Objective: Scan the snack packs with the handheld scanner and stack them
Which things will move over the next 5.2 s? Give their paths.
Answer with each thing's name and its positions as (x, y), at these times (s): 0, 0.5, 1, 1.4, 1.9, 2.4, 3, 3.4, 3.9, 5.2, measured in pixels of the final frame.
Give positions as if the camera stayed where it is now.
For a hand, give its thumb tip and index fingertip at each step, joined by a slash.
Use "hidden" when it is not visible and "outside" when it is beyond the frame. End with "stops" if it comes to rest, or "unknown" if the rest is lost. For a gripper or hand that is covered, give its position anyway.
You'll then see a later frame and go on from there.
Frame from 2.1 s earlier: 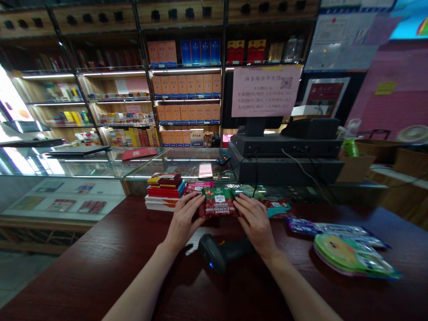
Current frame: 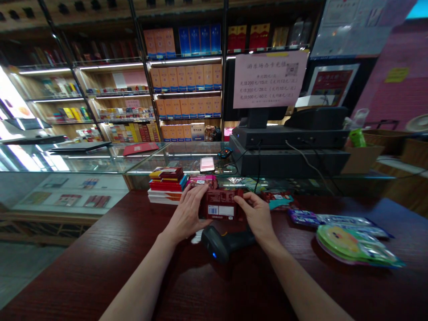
red and green snack pack: (223, 204) (212, 196) (199, 190) (197, 189) (193, 187) (192, 187) (193, 186) (195, 188) (214, 199) (219, 200)
black handheld barcode scanner: (224, 243) (224, 243) (223, 243) (221, 241) (220, 226) (219, 226) (217, 239) (218, 242) stops
left hand: (210, 216)/(210, 187) (204, 209)/(199, 184) (193, 202)/(186, 180) (189, 201)/(182, 179) (187, 199)/(177, 178) (186, 198)/(177, 178) (187, 199)/(176, 178) (190, 200)/(179, 178) (202, 207)/(202, 188) (203, 205)/(211, 193)
right hand: (234, 196)/(239, 202) (230, 202)/(231, 188) (239, 257)/(222, 221) (234, 253)/(214, 224) (231, 237)/(219, 202) (229, 237)/(219, 202) (230, 253)/(213, 216) (228, 252)/(214, 218) (239, 196)/(234, 196) (237, 196)/(234, 197)

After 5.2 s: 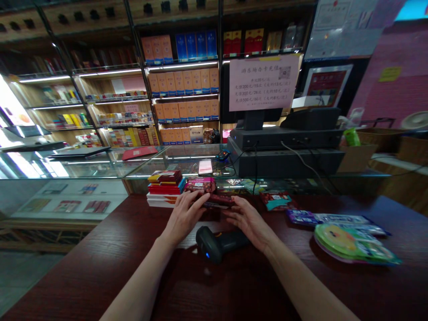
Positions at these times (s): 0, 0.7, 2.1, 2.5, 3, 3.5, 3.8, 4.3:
red and green snack pack: (217, 202) (214, 201) (199, 178) stops
left hand: (201, 207)/(208, 195) (193, 205)/(199, 200) (182, 184)/(185, 183) (181, 186)/(185, 184) (178, 188)/(186, 184) (177, 189)/(187, 182) (187, 189)/(198, 184) (218, 191)/(227, 186)
right hand: (234, 197)/(231, 198) (229, 201)/(234, 191) (208, 190)/(213, 166) (208, 191)/(212, 168) (208, 190)/(211, 169) (214, 193)/(214, 170) (224, 196)/(222, 174) (255, 198)/(249, 180)

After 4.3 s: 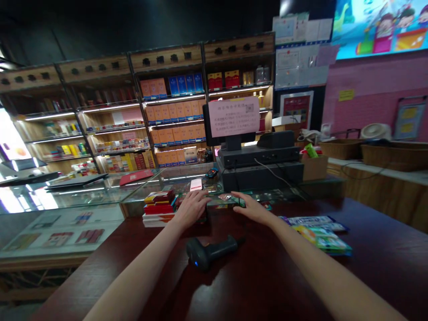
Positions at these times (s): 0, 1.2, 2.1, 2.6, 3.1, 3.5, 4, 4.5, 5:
red and teal snack pack: (265, 207) (261, 210) (261, 208) (253, 202) (221, 199) (204, 204) (195, 208) (194, 210) (195, 212)
left hand: (204, 204)/(211, 200) (253, 215)/(253, 204) (247, 210)/(252, 209) (239, 207)/(244, 203) (206, 205)/(213, 198) (188, 213)/(193, 200) (183, 221)/(181, 204) (184, 224)/(179, 206) (186, 226)/(183, 211)
right hand: (235, 208)/(230, 193) (279, 210)/(270, 204) (277, 209)/(267, 207) (270, 202)/(260, 198) (238, 201)/(231, 194) (220, 211)/(212, 201) (211, 218)/(204, 204) (208, 222)/(203, 205) (210, 221)/(205, 209)

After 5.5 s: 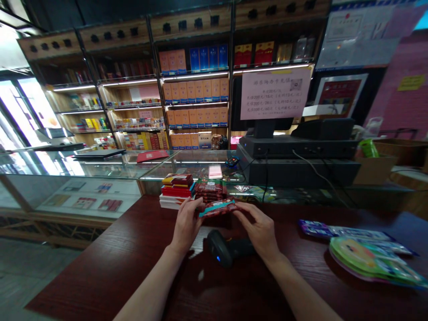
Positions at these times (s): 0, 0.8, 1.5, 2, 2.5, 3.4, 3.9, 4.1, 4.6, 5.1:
black handheld barcode scanner: (229, 249) (229, 249) (229, 249) (229, 249) (229, 241) (229, 222) (228, 227) (226, 239) (227, 248) (231, 248)
red and teal snack pack: (217, 209) (221, 210) (219, 211) (203, 200) (193, 198) (192, 197) (192, 198) (192, 198) (198, 199) (220, 211)
left hand: (204, 212)/(202, 200) (209, 218)/(213, 197) (206, 219)/(212, 198) (193, 211)/(193, 191) (186, 208)/(182, 189) (185, 208)/(181, 189) (185, 208)/(181, 189) (186, 208)/(182, 189) (190, 209)/(186, 191) (207, 215)/(212, 204)
right hand: (235, 212)/(233, 206) (236, 205)/(236, 211) (237, 206)/(235, 204) (234, 236)/(227, 219) unknown

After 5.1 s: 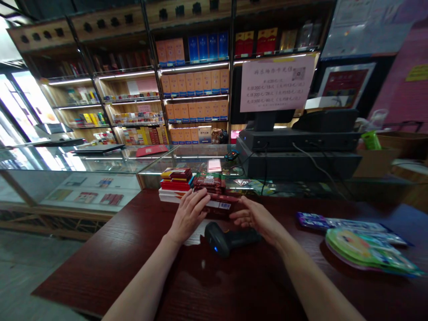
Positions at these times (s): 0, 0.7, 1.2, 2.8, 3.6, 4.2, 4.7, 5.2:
red and teal snack pack: (218, 204) (223, 201) (220, 207) (209, 175) stops
left hand: (204, 208)/(210, 197) (209, 210)/(212, 192) (198, 205)/(203, 195) (195, 175)/(196, 176) (194, 180)/(202, 177) (202, 203)/(211, 202) (189, 195)/(188, 182) (190, 194)/(192, 181)
right hand: (240, 197)/(233, 201) (240, 197)/(239, 206) (237, 200)/(239, 206) (218, 177)/(216, 172) (229, 182)/(227, 176) (251, 207)/(247, 200) (256, 212)/(251, 207) (257, 212)/(252, 207)

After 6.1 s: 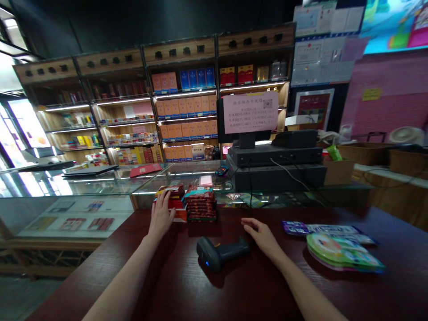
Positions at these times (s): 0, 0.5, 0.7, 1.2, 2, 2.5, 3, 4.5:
small purple snack pack: (294, 228) (294, 228) (294, 228) (294, 228) (294, 228) (304, 229) (298, 228) (219, 213)
left hand: (172, 207)/(170, 192) (178, 206)/(175, 191) (192, 205)/(191, 191) (244, 213)/(249, 207) (313, 248)/(309, 224) (329, 261)/(310, 221) (322, 255)/(300, 215) (210, 215)/(215, 206)
right hand: (245, 226)/(240, 221) (245, 224)/(241, 218) (248, 221)/(243, 215) (277, 216)/(270, 209) (318, 224)/(310, 218) (313, 225)/(305, 221) (306, 223)/(299, 219) (228, 220)/(224, 210)

